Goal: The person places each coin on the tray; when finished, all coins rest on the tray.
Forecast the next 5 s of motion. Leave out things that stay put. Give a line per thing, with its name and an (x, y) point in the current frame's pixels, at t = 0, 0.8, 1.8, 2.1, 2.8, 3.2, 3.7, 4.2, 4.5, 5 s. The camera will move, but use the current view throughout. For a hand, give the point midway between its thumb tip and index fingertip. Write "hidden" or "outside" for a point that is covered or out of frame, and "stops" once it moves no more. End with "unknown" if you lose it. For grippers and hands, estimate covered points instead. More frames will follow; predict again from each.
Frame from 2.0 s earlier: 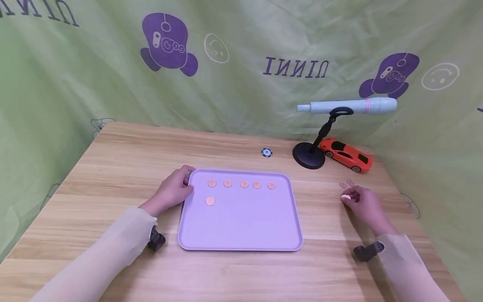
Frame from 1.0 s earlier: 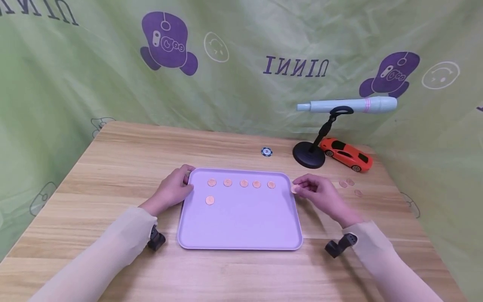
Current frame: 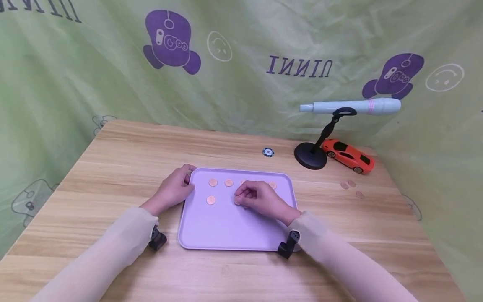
copper coin: (238, 201) (227, 201) stops
right hand: (236, 201) (226, 201) (262, 191) (294, 187) (360, 190) (360, 195) (361, 194) (363, 195) (363, 196) (356, 196)

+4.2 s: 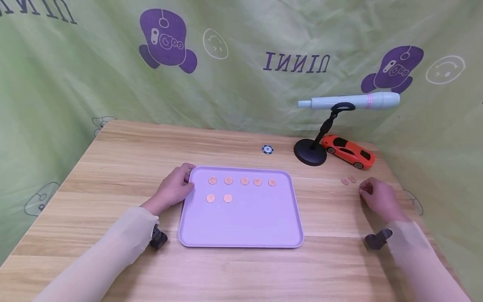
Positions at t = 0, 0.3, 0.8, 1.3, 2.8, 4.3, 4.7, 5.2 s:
copper coin: (361, 191) (361, 191) (355, 192) (315, 185) (246, 199) stops
right hand: (363, 191) (364, 192) (356, 192) (315, 185) (244, 199) (246, 198) (269, 190) (329, 179)

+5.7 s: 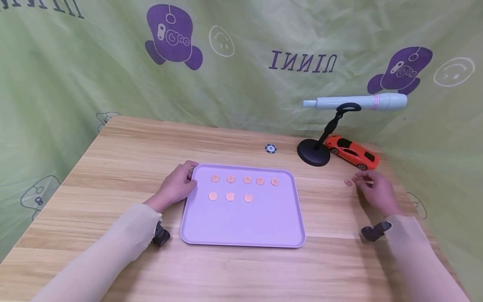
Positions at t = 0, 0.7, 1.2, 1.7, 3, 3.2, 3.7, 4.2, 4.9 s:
copper coin: (355, 180) (356, 181) (356, 181) (361, 185) (299, 183) (281, 193) (265, 198) stops
right hand: (357, 179) (357, 181) (358, 182) (363, 184) (300, 183) (280, 193) (264, 199) (262, 199) (267, 197)

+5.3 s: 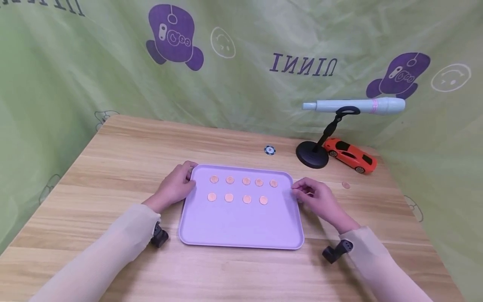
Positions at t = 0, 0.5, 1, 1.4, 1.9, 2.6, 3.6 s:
copper coin: (346, 185) (346, 185) (346, 184) (346, 184) (345, 186) (336, 185) (279, 201)
right hand: (295, 192) (343, 183) (345, 185) (346, 185) (346, 188) (336, 185) (279, 201)

